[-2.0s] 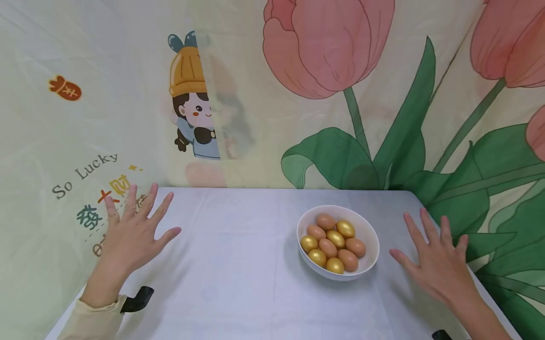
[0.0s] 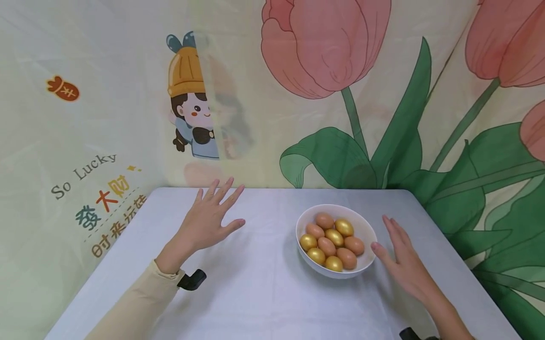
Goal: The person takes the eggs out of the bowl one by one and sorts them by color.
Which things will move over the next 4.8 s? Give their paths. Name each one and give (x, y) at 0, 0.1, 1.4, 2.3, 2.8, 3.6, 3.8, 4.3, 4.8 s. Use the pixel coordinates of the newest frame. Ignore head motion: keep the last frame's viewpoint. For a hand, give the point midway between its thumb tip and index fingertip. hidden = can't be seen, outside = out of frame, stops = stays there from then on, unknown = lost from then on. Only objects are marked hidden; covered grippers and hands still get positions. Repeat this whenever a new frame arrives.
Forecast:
left hand: (241, 205) (244, 205) (297, 202) (329, 213) (340, 219) (347, 227) (348, 228) (353, 230) (354, 236)
right hand: (377, 230) (377, 230) (369, 233) (367, 240) stops

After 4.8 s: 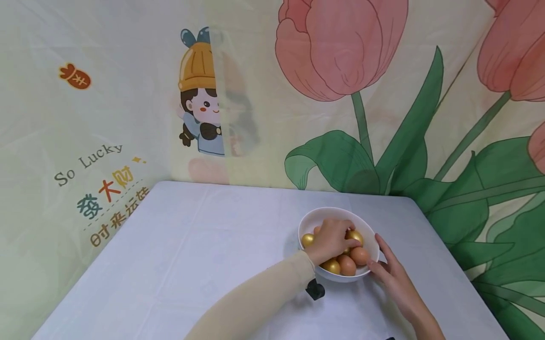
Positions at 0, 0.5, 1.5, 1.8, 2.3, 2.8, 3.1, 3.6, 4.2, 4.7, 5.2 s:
golden egg: (355, 238) (354, 235) (327, 214) (310, 208) (285, 213) (273, 222) (269, 225) (271, 229) stops
left hand: (357, 240) (356, 236) (327, 216) (308, 209) (283, 214) (272, 222) (268, 226) (270, 229) (270, 227) (271, 218) (292, 209)

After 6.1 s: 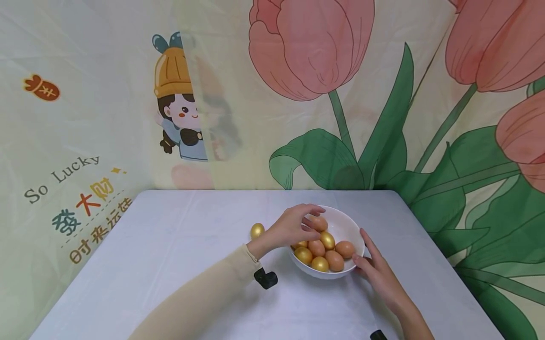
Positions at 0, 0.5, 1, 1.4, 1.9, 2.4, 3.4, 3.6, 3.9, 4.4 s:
golden egg: (327, 241) (327, 241) (330, 239) (333, 240) (333, 242) (333, 242) (328, 231) (325, 229) (322, 225) (304, 212)
left hand: (321, 225) (327, 230) (329, 237) (333, 240) (334, 244) (334, 243) (329, 233) (327, 229) (323, 225) (304, 215)

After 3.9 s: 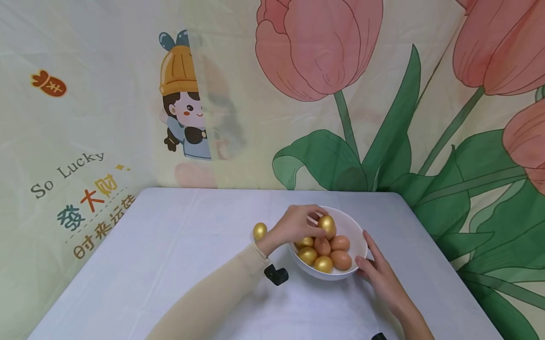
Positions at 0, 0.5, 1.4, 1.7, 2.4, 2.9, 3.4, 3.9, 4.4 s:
golden egg: (326, 226) (308, 213) (258, 212) (249, 218) (244, 229) stops
left hand: (326, 226) (308, 215) (256, 214) (248, 219) (242, 231) (244, 232) (244, 230) (242, 225) (262, 217)

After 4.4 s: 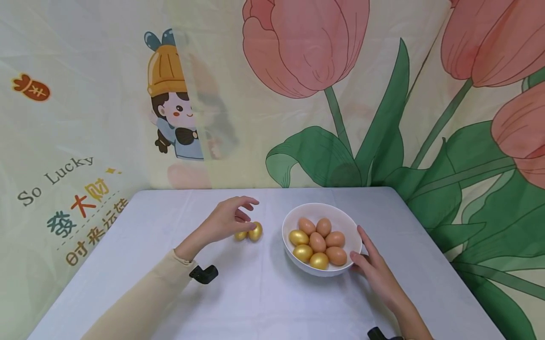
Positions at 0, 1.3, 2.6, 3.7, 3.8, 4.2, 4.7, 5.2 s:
golden egg: (318, 262) (318, 262) (326, 258) (328, 246) (328, 246) (326, 240) (307, 225) (284, 218)
left hand: (255, 216) (320, 249) (324, 260) (329, 249) (329, 247) (327, 242) (307, 227) (282, 220)

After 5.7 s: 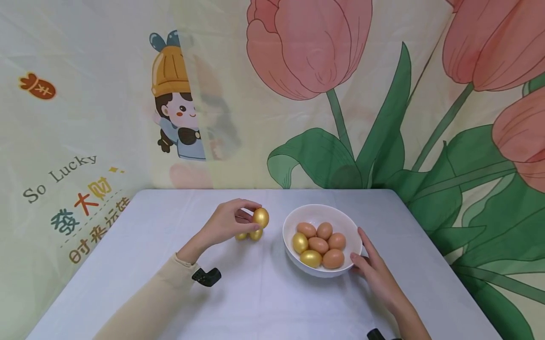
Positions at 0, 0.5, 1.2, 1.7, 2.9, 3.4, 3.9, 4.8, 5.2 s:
golden egg: (261, 218) (236, 218) (225, 226) (226, 231) stops
left hand: (259, 219) (234, 220) (222, 227) (222, 231) (224, 230) (222, 219) (245, 212) (309, 234) (314, 240)

